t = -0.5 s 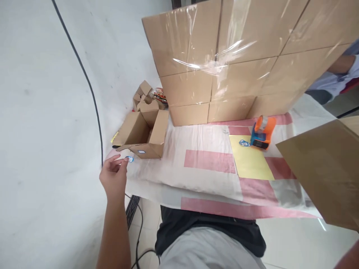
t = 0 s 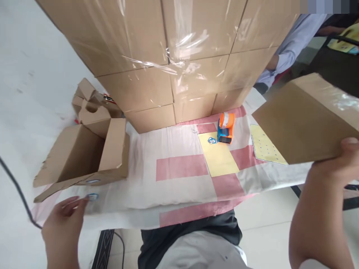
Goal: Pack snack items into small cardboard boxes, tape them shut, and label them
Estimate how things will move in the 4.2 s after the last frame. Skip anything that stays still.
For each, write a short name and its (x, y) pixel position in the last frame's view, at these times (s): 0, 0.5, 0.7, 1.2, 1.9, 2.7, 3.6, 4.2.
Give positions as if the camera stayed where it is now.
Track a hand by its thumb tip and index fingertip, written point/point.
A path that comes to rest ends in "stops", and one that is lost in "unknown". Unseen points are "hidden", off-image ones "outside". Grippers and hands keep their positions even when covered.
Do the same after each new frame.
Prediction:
small taped cardboard box: hidden (293, 103) (293, 98) (259, 88) (259, 88) (259, 88) hidden hidden
small blue and white label: (93, 197) (213, 138) (210, 139) (211, 138) (212, 138) hidden hidden hidden
left hand: (98, 197)/(94, 200) (210, 137)/(211, 139) (210, 138)/(210, 139) (211, 137)/(211, 139) (210, 138)/(212, 139) (199, 166)/(206, 166) (128, 179)/(133, 179) (116, 187)/(116, 188)

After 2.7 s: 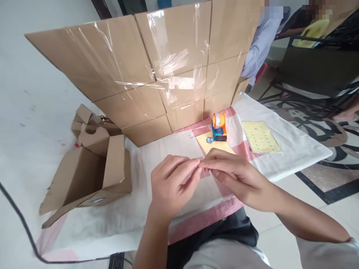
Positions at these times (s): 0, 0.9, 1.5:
left hand: (194, 166)/(200, 163) (131, 192)/(136, 191) (120, 201)/(120, 202)
right hand: (215, 171)/(192, 166) (146, 191)/(129, 191) (131, 209)/(108, 198)

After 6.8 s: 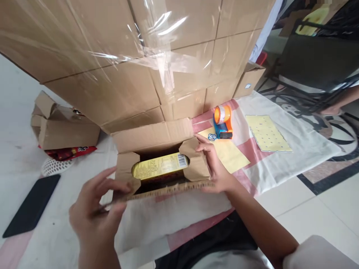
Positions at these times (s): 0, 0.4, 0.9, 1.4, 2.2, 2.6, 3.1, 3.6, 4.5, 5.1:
orange and blue tape dispenser: (223, 122) (223, 122) (223, 122) (231, 127) (281, 151) (270, 146) (269, 145) (258, 112) (224, 121) (224, 121)
strip of clear tape: hidden hidden hidden hidden hidden hidden (248, 175) (250, 161) (218, 193) (192, 207)
right hand: (192, 187)/(197, 148) (195, 183)/(202, 137) (229, 147)/(230, 128) (233, 121)/(232, 127) (269, 149)/(277, 161) (259, 139)/(268, 153) (259, 129)/(268, 145) (262, 92)/(247, 107) (231, 184)/(223, 181) (196, 212)/(201, 221)

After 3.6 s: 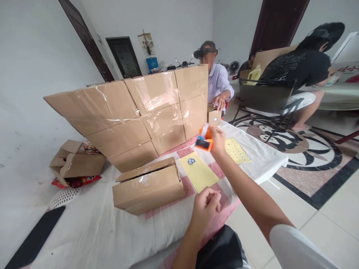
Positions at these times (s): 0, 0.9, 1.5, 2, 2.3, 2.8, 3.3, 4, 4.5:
small cardboard box with worn flaps: (149, 187) (149, 187) (149, 187) (149, 185) (152, 179) stops
orange and blue tape dispenser: (205, 138) (195, 145) stops
strip of clear tape: (206, 170) (179, 190) (162, 200) (148, 174) (152, 170) (154, 166) (155, 164) (154, 164) (161, 165)
left hand: (219, 192)/(218, 201) (177, 201)/(168, 178) (162, 202)/(156, 182) (158, 188)/(144, 168) (163, 187)/(149, 169) (161, 187)/(152, 174) stops
right hand: (205, 127)/(203, 136) (179, 178)/(184, 183) (160, 197)/(165, 205) (150, 168)/(154, 172) (156, 165)/(158, 169) (160, 164)/(163, 157) (159, 159)/(158, 159) (159, 158)/(156, 160) (161, 162)/(163, 165)

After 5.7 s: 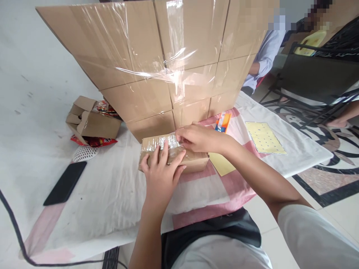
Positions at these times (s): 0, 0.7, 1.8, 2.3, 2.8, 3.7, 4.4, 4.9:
left hand: (183, 163)/(183, 151) (204, 167)/(202, 149) (231, 170)/(227, 157) (228, 170)/(225, 161) unknown
right hand: (184, 142)/(182, 143) (259, 147)/(259, 151) (219, 146)/(215, 148) (219, 145)/(212, 146) (210, 159)/(202, 150) (200, 150)/(197, 153) (217, 147)/(213, 148) (223, 148)/(214, 148)

